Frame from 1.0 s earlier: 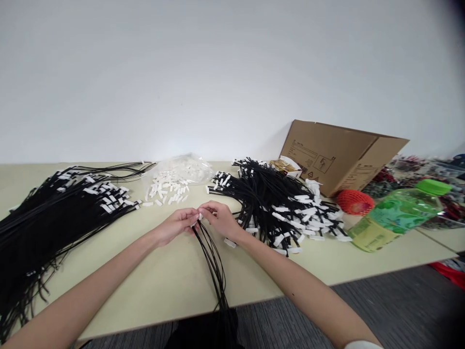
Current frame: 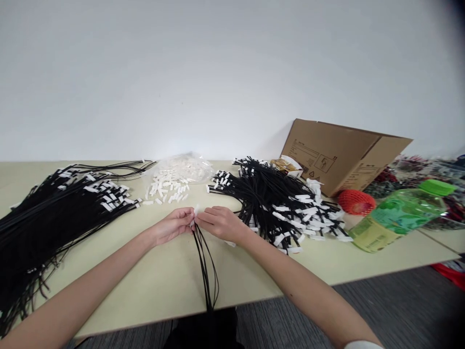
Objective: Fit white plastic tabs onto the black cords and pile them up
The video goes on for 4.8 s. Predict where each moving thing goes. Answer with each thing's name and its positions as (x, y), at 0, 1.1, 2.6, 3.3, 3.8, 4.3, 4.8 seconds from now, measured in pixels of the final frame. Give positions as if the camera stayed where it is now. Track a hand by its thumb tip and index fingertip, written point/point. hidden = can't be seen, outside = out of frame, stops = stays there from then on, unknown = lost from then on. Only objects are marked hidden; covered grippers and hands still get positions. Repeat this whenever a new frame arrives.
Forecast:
bundle of black cords: (204, 260) (203, 261) (217, 256) (216, 257) (214, 259) (213, 256) (212, 255)
right hand: (200, 222)/(200, 223) (198, 223)/(195, 223) (212, 209)/(212, 213) (213, 213)/(205, 214) (214, 214)/(206, 214) (206, 223)/(197, 225) (209, 225)/(197, 224)

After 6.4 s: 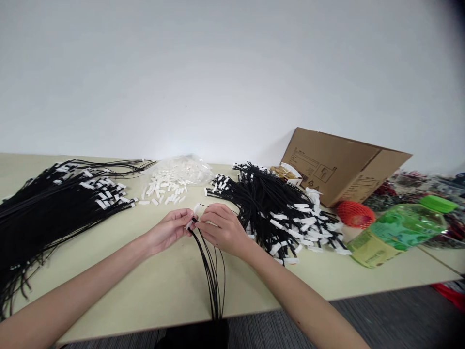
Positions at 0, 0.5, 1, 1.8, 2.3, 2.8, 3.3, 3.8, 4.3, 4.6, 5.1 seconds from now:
bundle of black cords: (209, 263) (208, 262) (208, 261) (209, 261) (209, 262) (208, 265) (208, 265) (209, 260) (202, 261) (204, 261) (195, 259)
white plastic tab: (196, 207) (195, 208) (194, 208) (192, 207) (194, 208) (199, 217) (200, 216) (190, 206) (193, 210) (195, 212) (188, 210)
right hand: (201, 227)/(197, 230) (216, 209)/(209, 209) (259, 180)/(254, 175) (215, 209)/(217, 218) (213, 209)/(215, 217) (209, 218)/(207, 223) (209, 215)/(205, 215) (207, 223)/(198, 222) (205, 223)/(196, 226) (202, 225)/(195, 223) (207, 216)/(199, 200)

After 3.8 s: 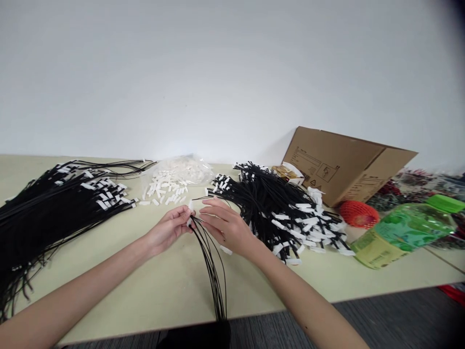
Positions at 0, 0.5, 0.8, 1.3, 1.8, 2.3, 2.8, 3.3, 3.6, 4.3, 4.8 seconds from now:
bundle of black cords: (210, 262) (203, 263) (205, 262) (196, 261) (204, 256) (210, 260) (211, 261) (206, 255) (203, 246) stops
left hand: (194, 213)/(193, 216) (195, 218)/(197, 220) (197, 220)/(201, 221) (191, 217)/(197, 217) (189, 213)/(194, 215) (194, 218)/(197, 219) (195, 218)/(202, 218) (191, 213)/(197, 214) stops
right hand: (208, 224)/(199, 223) (206, 224)/(197, 227) (203, 226)/(196, 223) (208, 216)/(200, 201) (209, 216)/(198, 206) (203, 227)/(195, 225) (216, 203)/(209, 204) (230, 176)/(224, 176) (211, 200)/(207, 201) (211, 203)/(207, 204) (211, 202)/(207, 204)

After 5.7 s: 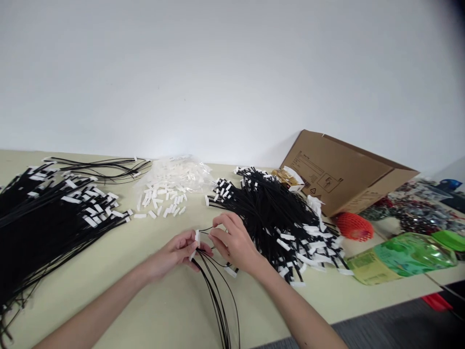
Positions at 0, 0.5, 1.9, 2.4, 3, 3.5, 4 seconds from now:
bundle of black cords: (214, 284) (212, 286) (208, 275) (209, 272) (215, 284) stops
white plastic tab: (197, 237) (199, 238) (193, 231) (189, 226) stops
left hand: (200, 242)/(203, 248) (202, 248)/(207, 250) (194, 236)/(201, 237) (191, 232)/(197, 231) stops
right hand: (214, 236)/(212, 239) (208, 241)/(207, 247) (213, 235)/(204, 230) (209, 246)/(199, 249) (215, 257)/(196, 253) (210, 251)/(199, 250) (214, 242)/(203, 242)

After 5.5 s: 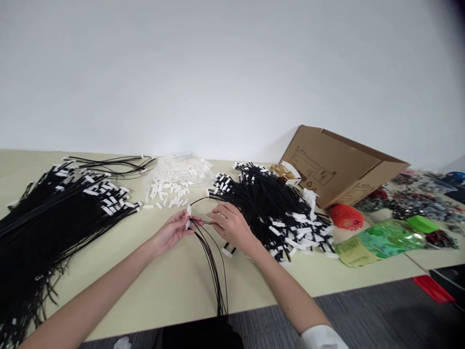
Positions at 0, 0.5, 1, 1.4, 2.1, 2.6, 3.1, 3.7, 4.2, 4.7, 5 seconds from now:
white plastic tab: (189, 210) (190, 212) (192, 213) (192, 214) (192, 213) (192, 214) (191, 215) (197, 222) (198, 223) stops
left hand: (191, 217)/(193, 217) (192, 218)/(194, 216) (193, 220)/(194, 219) (194, 220)/(194, 220) (193, 219)/(194, 218) (194, 219)/(196, 220) (195, 220)/(195, 221) (199, 226)/(200, 230) (200, 228)/(200, 232) stops
right hand: (214, 221)/(206, 217) (207, 231)/(197, 228) (200, 232)/(195, 230) (204, 228)/(198, 226) (202, 233)/(197, 231) (231, 207)/(225, 207) (230, 207)/(225, 207) (207, 222)/(205, 226) stops

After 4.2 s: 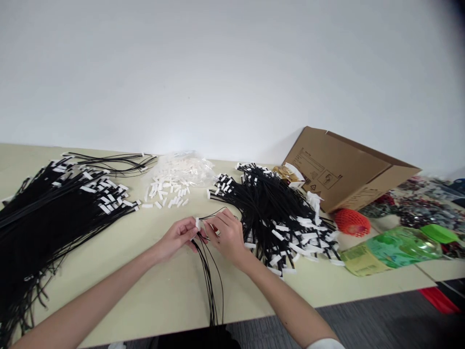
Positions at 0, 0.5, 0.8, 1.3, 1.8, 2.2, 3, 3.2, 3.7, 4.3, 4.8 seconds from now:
bundle of black cords: (207, 269) (208, 270) (208, 270) (209, 267) (211, 266) (205, 262) stops
white plastic tab: (198, 224) (198, 225) (199, 227) (199, 228) (197, 221) (187, 213) (192, 216) stops
left hand: (201, 229)/(200, 234) (202, 230)/(200, 235) (203, 232)/(201, 237) (202, 232)/(202, 236) (201, 227)/(203, 231) (191, 217)/(193, 219) (196, 221)/(197, 226) stops
right hand: (207, 224)/(206, 229) (206, 223)/(206, 232) (206, 225)/(205, 230) (205, 226)/(205, 235) (208, 222)/(203, 220) (210, 229)/(199, 232) (256, 197)/(251, 190) (220, 219)/(214, 217) (217, 220)/(214, 222) stops

